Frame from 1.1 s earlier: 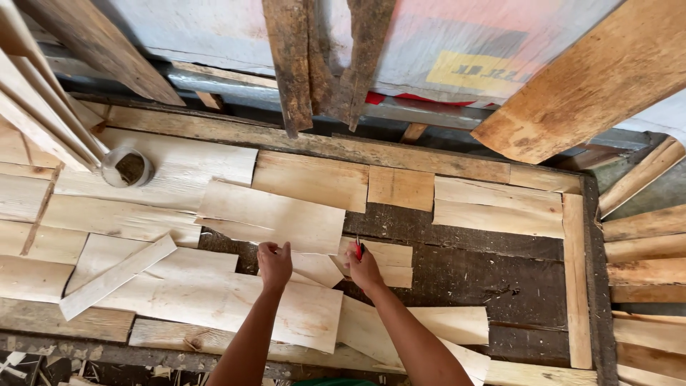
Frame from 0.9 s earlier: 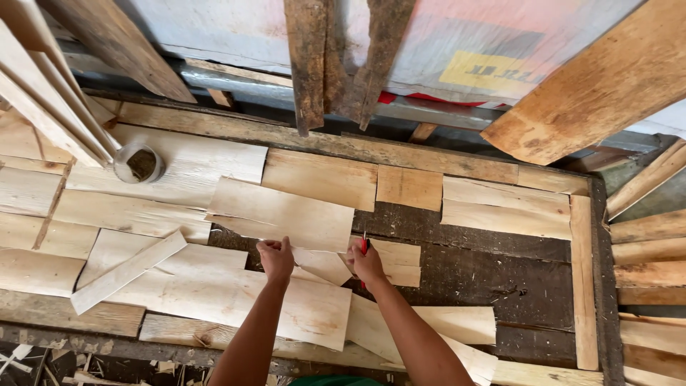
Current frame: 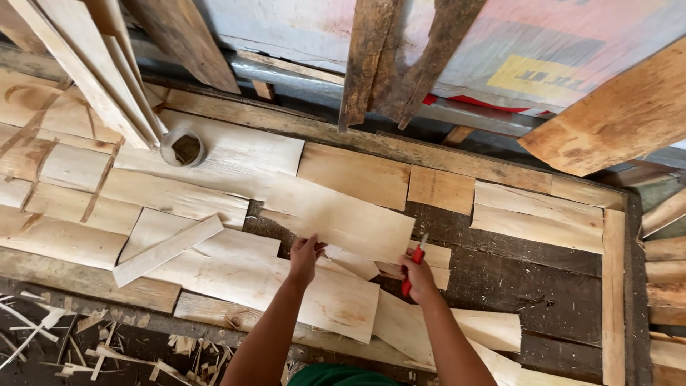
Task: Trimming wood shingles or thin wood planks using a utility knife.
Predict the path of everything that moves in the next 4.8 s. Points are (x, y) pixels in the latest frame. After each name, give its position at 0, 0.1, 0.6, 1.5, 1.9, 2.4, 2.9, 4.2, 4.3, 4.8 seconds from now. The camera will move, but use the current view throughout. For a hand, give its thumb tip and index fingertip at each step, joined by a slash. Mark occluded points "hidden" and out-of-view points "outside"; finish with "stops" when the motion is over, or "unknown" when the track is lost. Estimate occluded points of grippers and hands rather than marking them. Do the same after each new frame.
red utility knife: (416, 258) (426, 263) (442, 272) (425, 261) (450, 260) (386, 226) (366, 218) (498, 259) (504, 260) (478, 283)
wide rectangular wood veneer sheet: (339, 220) (350, 220) (354, 258) (347, 251) (358, 277) (352, 285) (348, 279) (425, 301) (431, 302) (438, 297)
bunch of wood veneer offcuts: (362, 264) (362, 264) (362, 264) (362, 264) (362, 264) (362, 264) (358, 227) (493, 263) (500, 263) (536, 262)
left hand: (315, 234)/(315, 239) (324, 238)/(322, 238) (320, 232)/(328, 229) (325, 236)/(318, 221) (368, 250)/(373, 242) (369, 269)/(372, 256) (367, 264)/(373, 255) (442, 288)/(440, 289) (448, 289)/(446, 290) (458, 286)/(449, 275)
right hand: (401, 256)/(402, 250) (412, 259)/(414, 254) (426, 267)/(424, 255) (417, 255)/(408, 248) (436, 252)/(440, 245) (377, 226)/(385, 222) (354, 233)/(374, 222) (484, 257)/(493, 266) (490, 258)/(500, 266) (465, 294)/(463, 291)

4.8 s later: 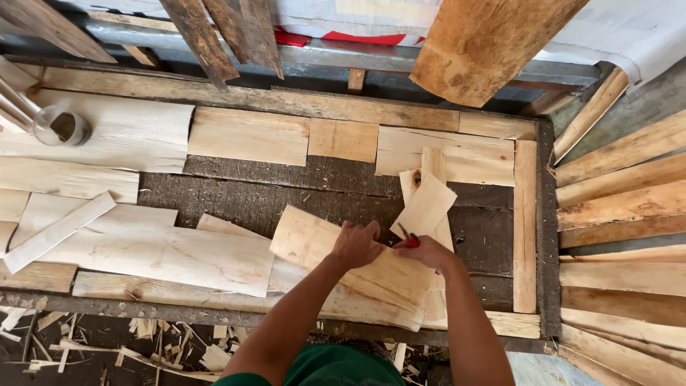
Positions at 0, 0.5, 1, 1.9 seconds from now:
red utility knife: (409, 241) (458, 236) (354, 248) (352, 224)
wide rectangular wood veneer sheet: (352, 261) (410, 203) (415, 199) (415, 199)
long pale wood veneer strip: (292, 277) (292, 277) (292, 277) (306, 236)
left hand: (382, 247)/(373, 237) (355, 249)/(353, 235) (303, 251)/(294, 229) (292, 246)/(294, 225)
right hand: (396, 254)/(397, 251) (439, 232)/(438, 232) (343, 249)/(348, 244) (338, 237)/(355, 225)

